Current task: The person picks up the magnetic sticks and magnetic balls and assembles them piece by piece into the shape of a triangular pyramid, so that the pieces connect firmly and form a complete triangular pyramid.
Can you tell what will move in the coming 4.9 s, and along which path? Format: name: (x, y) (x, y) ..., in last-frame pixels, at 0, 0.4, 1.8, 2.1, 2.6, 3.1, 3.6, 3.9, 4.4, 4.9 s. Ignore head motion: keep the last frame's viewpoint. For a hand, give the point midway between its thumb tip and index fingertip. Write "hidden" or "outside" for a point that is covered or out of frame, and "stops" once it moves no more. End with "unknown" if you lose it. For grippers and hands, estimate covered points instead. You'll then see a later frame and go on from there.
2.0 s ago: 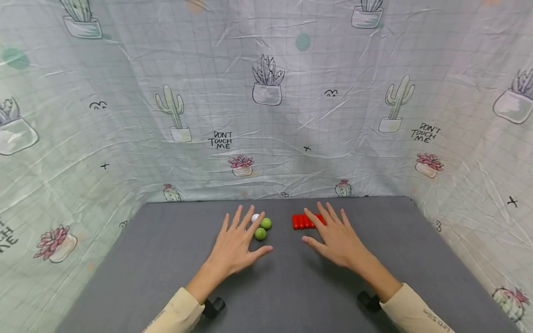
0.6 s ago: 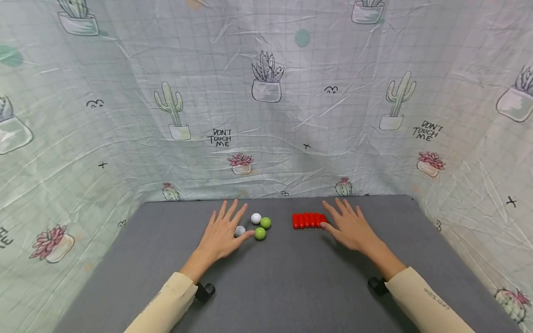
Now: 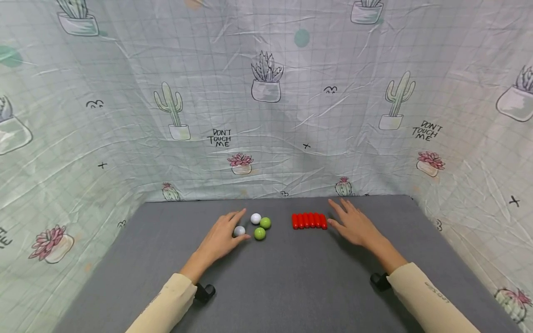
white magnetic ball: (240, 231) (240, 231) (241, 238) (241, 246) (246, 255) (248, 266) (249, 274) stops
red magnetic stick: (323, 221) (323, 221) (323, 221) (322, 220) (324, 217) (326, 218) (327, 219) (329, 222) (323, 229) (318, 241)
left hand: (246, 224) (242, 227) (241, 240) (242, 247) (246, 258) (249, 269) (249, 277) stops
right hand: (328, 211) (329, 211) (320, 217) (321, 218) (322, 217) (325, 219) (326, 220) (328, 222) (322, 230) (316, 242)

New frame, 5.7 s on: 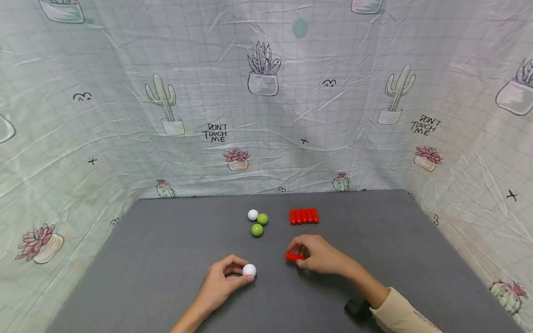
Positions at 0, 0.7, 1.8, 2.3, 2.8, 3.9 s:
red magnetic stick: (296, 258) (281, 266) (270, 271) (270, 273) stops
right hand: (292, 259) (277, 267) (266, 272) (266, 274) stops

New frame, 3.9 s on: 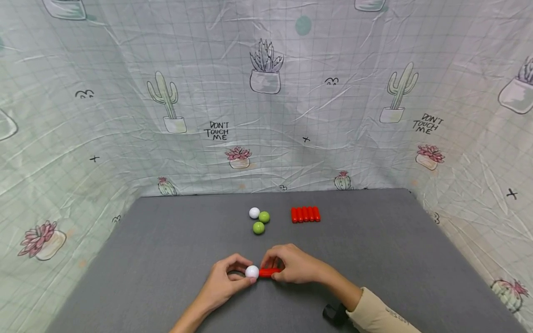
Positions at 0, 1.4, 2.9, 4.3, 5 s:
green magnetic ball: (258, 228) (258, 228) (268, 239) (291, 269) (288, 274)
right hand: (266, 274) (255, 226) (264, 239) (287, 272) (285, 278)

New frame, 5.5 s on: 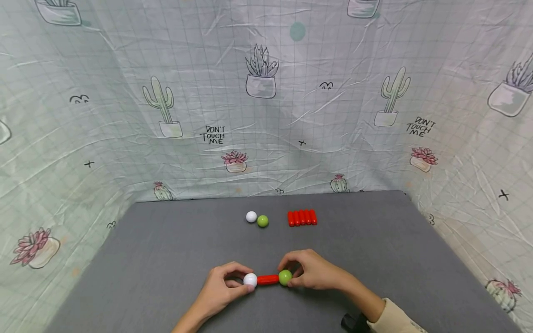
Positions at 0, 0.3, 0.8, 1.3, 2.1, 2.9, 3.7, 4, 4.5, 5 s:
right hand: (281, 281) (281, 281) (281, 278) (283, 265) (302, 228) (309, 212) stops

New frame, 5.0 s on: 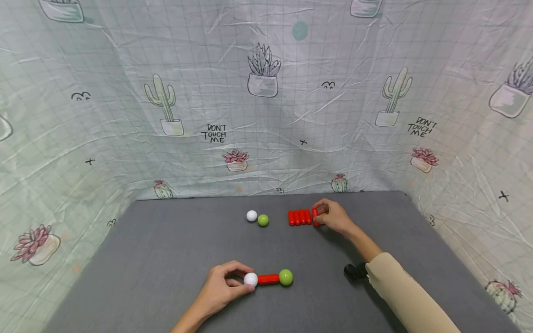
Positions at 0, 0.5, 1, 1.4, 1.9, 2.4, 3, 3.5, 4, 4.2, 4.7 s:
red magnetic stick: (315, 216) (310, 221) (300, 231) (291, 240) (281, 250) (276, 258) (276, 259) stops
right hand: (312, 215) (307, 219) (297, 229) (287, 238) (277, 249) (272, 256) (272, 258) (273, 260) (274, 261) (274, 260) (275, 243)

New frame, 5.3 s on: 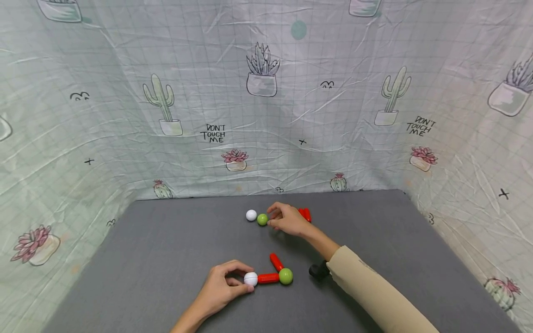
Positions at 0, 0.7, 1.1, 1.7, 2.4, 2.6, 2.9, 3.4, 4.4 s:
green magnetic ball: (262, 219) (262, 219) (263, 220) (264, 221) (266, 232) (267, 235) (268, 240) (270, 243) (269, 246)
right hand: (266, 219) (260, 217) (261, 219) (261, 221) (263, 234) (263, 237) (263, 243) (265, 246) (264, 249)

